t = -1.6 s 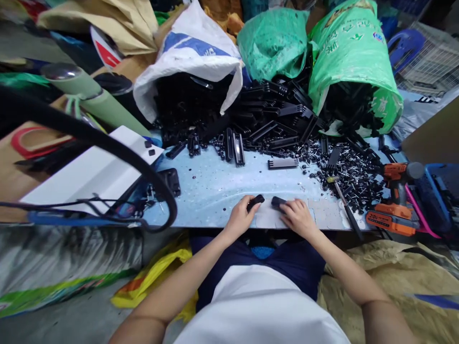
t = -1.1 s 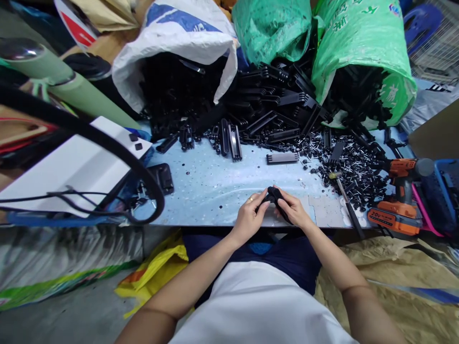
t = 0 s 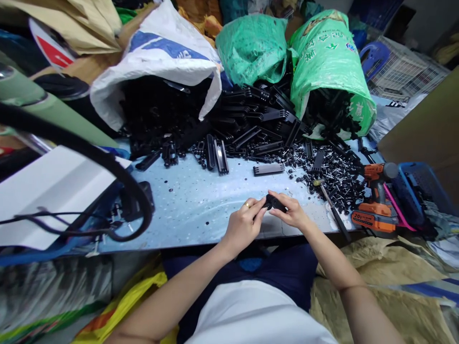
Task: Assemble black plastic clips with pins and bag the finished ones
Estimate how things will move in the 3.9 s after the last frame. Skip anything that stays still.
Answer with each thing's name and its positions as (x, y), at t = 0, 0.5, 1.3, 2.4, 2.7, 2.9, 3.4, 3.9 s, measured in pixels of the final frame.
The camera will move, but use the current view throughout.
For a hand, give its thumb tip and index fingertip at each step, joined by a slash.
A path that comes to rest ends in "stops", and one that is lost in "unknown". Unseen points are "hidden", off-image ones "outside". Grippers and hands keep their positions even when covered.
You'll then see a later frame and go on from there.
short black plastic link: (265, 205) (267, 201) (253, 214) (239, 217) (238, 218) (237, 218) (237, 220) hidden
black plastic channel piece: (278, 204) (277, 210) (266, 213) (263, 217) (263, 217) (262, 217) (263, 222) (253, 231)
long black plastic arm: hidden hidden hidden hidden hidden hidden (319, 150) (275, 208)
left hand: (263, 211)/(267, 200) (263, 205)/(268, 191) (255, 215)/(254, 196) (252, 220)/(263, 212) (252, 220)/(262, 212) (252, 219)/(262, 212) (266, 222)/(268, 209) (262, 208)/(263, 216)
right hand: (269, 216)/(264, 193) (271, 206)/(266, 186) (272, 185)/(272, 178) (335, 155)/(342, 148) (338, 157)/(339, 151) (338, 156)/(341, 153) (317, 155)/(322, 155) (265, 225)/(265, 225)

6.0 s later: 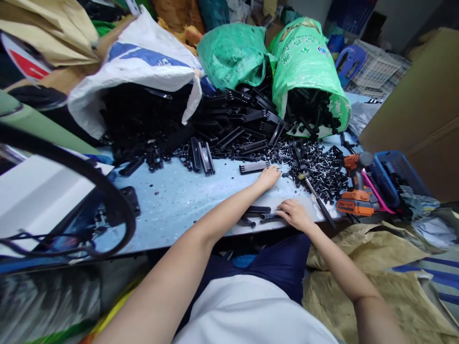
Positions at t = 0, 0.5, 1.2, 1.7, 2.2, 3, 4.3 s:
short black plastic link: (247, 222) (247, 222) (243, 217) (239, 214) (235, 212) hidden hidden
black plastic channel piece: (258, 210) (258, 210) (253, 208) (261, 209) (264, 210) (259, 266) (247, 164)
long black plastic arm: (275, 217) (278, 215) (278, 215) (281, 213) (279, 210) (276, 274) hidden
black plastic channel piece: (253, 167) (253, 167) (253, 167) (253, 167) (253, 167) (253, 167) (262, 200)
small metal pin: hidden (276, 176) (272, 203) hidden hidden hidden hidden
left hand: (276, 176)/(280, 175) (229, 199)/(232, 197) (233, 205)/(239, 202) (256, 216)/(258, 203) (267, 221)/(261, 208) (241, 276)/(260, 230) (244, 188)/(241, 190)
right hand: (277, 211)/(278, 207) (276, 179)/(273, 178) (272, 205)/(269, 206) (270, 216)/(264, 207) (271, 218)/(267, 205) (247, 221)/(232, 215) (256, 192)/(259, 180)

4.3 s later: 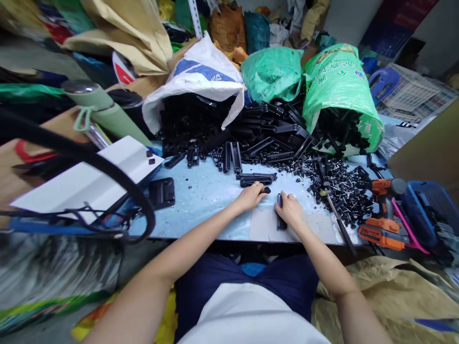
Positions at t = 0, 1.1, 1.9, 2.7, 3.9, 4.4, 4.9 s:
short black plastic link: (265, 190) (250, 209) hidden (241, 217) (238, 218) (258, 232) (258, 232)
black plastic channel piece: (280, 212) (265, 222) (266, 223) (266, 218) (262, 220) (267, 220) (272, 219)
left hand: (266, 199)/(263, 200) (249, 209)/(252, 201) (258, 223)/(266, 219) (266, 222)/(271, 215) (272, 230)/(271, 217) (289, 212)/(291, 202) (285, 192)/(287, 194)
right hand: (276, 203)/(280, 192) (256, 203)/(252, 194) (317, 171)/(311, 171) (289, 235)/(292, 228) (280, 226)/(283, 223) (288, 228)/(292, 224) (307, 193)/(302, 192)

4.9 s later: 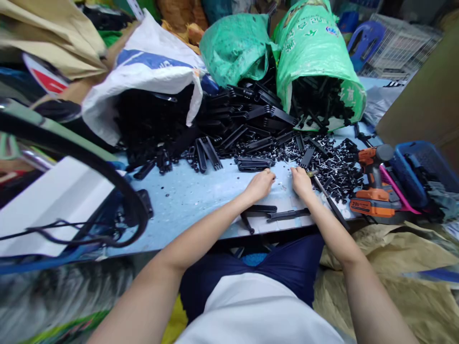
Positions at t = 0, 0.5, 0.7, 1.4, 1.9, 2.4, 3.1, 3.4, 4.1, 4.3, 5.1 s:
black plastic channel piece: (261, 209) (261, 209) (260, 207) (262, 208) (268, 208) (275, 253) (249, 174) stops
long black plastic arm: (288, 215) (288, 215) (288, 215) (289, 212) (285, 215) (295, 256) hidden hidden hidden hidden hidden
short black plastic link: hidden hidden hidden hidden hidden hidden hidden hidden (230, 204) (236, 204) (247, 203)
black plastic channel piece: hidden hidden hidden hidden hidden hidden (256, 154) (250, 185) (261, 205) (255, 198) (260, 198)
small metal pin: hidden (282, 184) (275, 201) hidden hidden hidden hidden hidden hidden hidden hidden
left hand: (269, 179)/(272, 181) (230, 204)/(237, 210) (238, 203)/(240, 206) (249, 215)/(254, 205) (265, 220)/(261, 206) (252, 267)/(276, 234) (168, 158)/(158, 151) (164, 164)/(161, 159) (230, 206)/(231, 195) (237, 205)/(240, 196) (246, 207)/(251, 195)
right hand: (294, 176)/(289, 175) (283, 184)/(285, 186) (274, 195)/(278, 198) (274, 216)/(271, 207) (278, 219)/(289, 211) (267, 219)/(252, 208) (258, 164)/(257, 156) (249, 187)/(245, 180) (265, 216)/(258, 218) (252, 203)/(253, 189) (256, 205)/(246, 190)

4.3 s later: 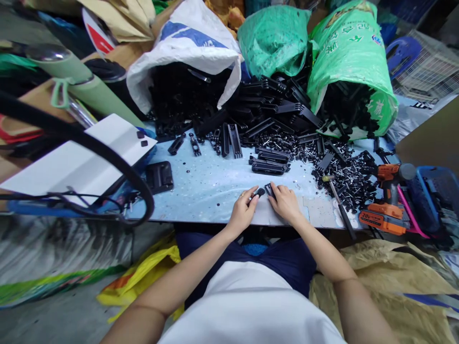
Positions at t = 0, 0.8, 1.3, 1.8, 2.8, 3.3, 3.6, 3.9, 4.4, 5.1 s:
short black plastic link: (255, 195) (268, 195) (270, 191) (274, 187) (264, 176) (259, 190) (244, 199) (244, 200) (240, 200) (262, 212)
black plastic channel piece: (271, 192) (282, 193) (285, 189) (285, 185) (270, 180) (277, 202) (268, 200) (269, 200) (266, 203) (273, 204)
long black plastic arm: hidden hidden hidden hidden hidden hidden (304, 171) (285, 213) (286, 210) (290, 216)
left hand: (257, 196)/(259, 188) (267, 200)/(272, 189) (270, 196)/(275, 188) (273, 191)/(276, 179) (261, 180)/(266, 170) (266, 203)/(280, 199) (263, 204)/(270, 196) (271, 206)/(274, 199) (274, 216)/(269, 202) (306, 162)/(307, 164)
right hand: (268, 197)/(271, 184) (277, 199)/(270, 183) (278, 197)/(271, 181) (278, 190)/(274, 172) (266, 186)/(267, 167) (336, 149)/(340, 151) (310, 180)/(312, 175) (282, 218)/(285, 214) (281, 212)/(281, 208) (297, 211)/(297, 206)

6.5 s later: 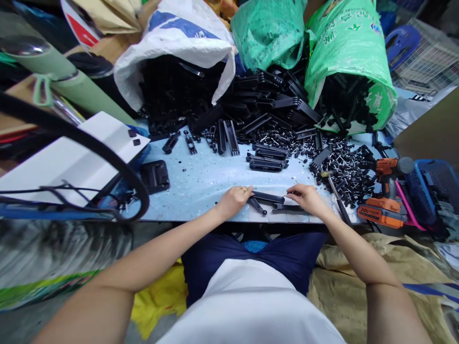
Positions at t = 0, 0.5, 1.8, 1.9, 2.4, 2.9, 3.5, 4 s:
black plastic channel piece: (269, 198) (271, 198) (267, 204) (268, 204) (293, 257) (262, 168) (255, 172) (255, 172)
long black plastic arm: (290, 208) (294, 206) (285, 211) (285, 210) (309, 265) hidden hidden hidden
short black plastic link: (190, 142) (190, 142) (190, 142) (190, 142) (190, 142) (190, 142) (223, 157) (258, 194)
black plastic channel piece: hidden hidden hidden hidden hidden hidden (285, 171) (272, 204)
left hand: (252, 192)/(251, 192) (265, 203)/(267, 192) (269, 193)/(259, 199) (271, 195)/(258, 200) (281, 271)/(289, 239) (264, 167)/(263, 154) (228, 160)/(228, 156) (256, 197)/(262, 188)
right hand: (288, 193)/(285, 193) (280, 202)/(277, 199) (281, 216)/(293, 211) (282, 216)/(294, 211) (271, 225)/(262, 221) (306, 132)/(301, 131) (283, 167)/(283, 157) (271, 210)/(267, 198)

